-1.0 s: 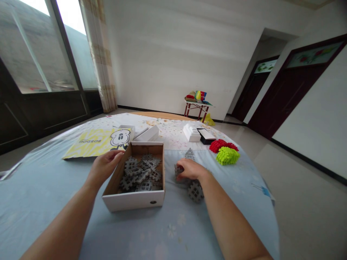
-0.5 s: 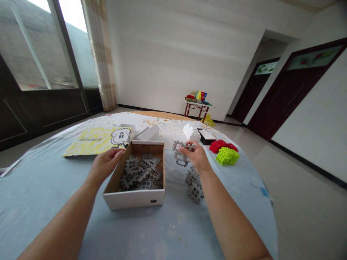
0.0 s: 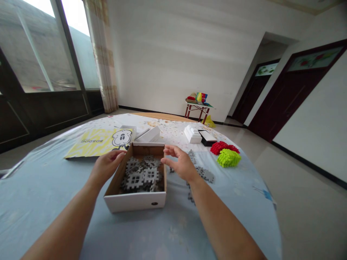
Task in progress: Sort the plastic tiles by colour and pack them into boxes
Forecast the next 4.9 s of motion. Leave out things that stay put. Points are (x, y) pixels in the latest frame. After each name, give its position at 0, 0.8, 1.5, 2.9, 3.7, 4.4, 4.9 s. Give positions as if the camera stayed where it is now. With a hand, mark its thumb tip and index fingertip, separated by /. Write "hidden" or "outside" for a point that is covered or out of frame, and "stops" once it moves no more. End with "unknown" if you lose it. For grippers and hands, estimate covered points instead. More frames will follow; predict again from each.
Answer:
grey plastic tile: (191, 157) (191, 157) (191, 157) (186, 143) hidden hidden hidden
grey plastic tile: (206, 175) (206, 175) (206, 175) (206, 175) (206, 175) (201, 165) (196, 170)
right hand: (163, 161)/(165, 147) (174, 171)/(173, 162) (183, 151)/(184, 146) (185, 151)/(185, 139) (201, 172)/(203, 162) (202, 171)/(199, 158) (199, 177)/(193, 165)

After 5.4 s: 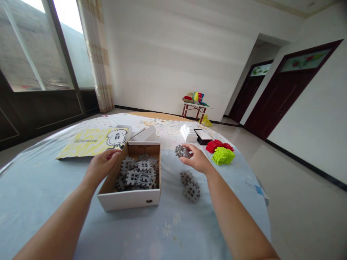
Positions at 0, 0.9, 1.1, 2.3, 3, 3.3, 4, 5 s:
white cardboard box: (133, 178) (133, 178) (133, 178) (133, 178) (133, 178) (133, 178) (133, 178) (141, 178)
grey plastic tile: (183, 152) (142, 161) (142, 161) (142, 161) hidden hidden hidden hidden
grey plastic tile: (187, 178) (187, 178) (185, 175) (181, 157) (145, 163) (145, 163) (145, 163) hidden
grey plastic tile: (191, 191) (191, 191) (191, 191) (191, 191) (191, 191) (190, 187) (175, 159) (145, 171)
right hand: (181, 159)/(182, 146) (184, 177)/(185, 167) (182, 185)/(183, 169) (177, 164)/(177, 152) (178, 169)/(178, 162) (190, 199)/(187, 180) (170, 166)/(171, 156) (162, 169)/(163, 170)

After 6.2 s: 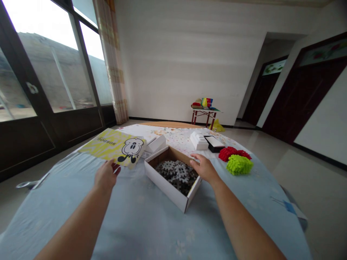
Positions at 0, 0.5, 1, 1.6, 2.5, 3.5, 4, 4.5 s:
white cardboard box: (173, 178) (173, 178) (173, 178) (173, 178) (173, 178) (175, 181) (175, 175) (190, 157)
yellow cartoon box lid: (113, 147) (147, 137) (171, 146) (177, 161) (177, 168) (176, 168) (178, 161) (194, 144)
left hand: (116, 160)/(114, 159) (130, 145)/(131, 144) (169, 159)/(167, 156) (147, 158)/(145, 153) (152, 163)/(143, 158) (168, 171)/(160, 166) (170, 166)/(162, 165) (183, 148)/(181, 148)
right hand: (192, 161)/(190, 156) (191, 156)/(189, 150) (196, 150)/(194, 149) (199, 155)/(201, 157) (203, 160)/(204, 156) (197, 166)/(193, 169) (196, 163)/(192, 164) (222, 154)/(211, 154)

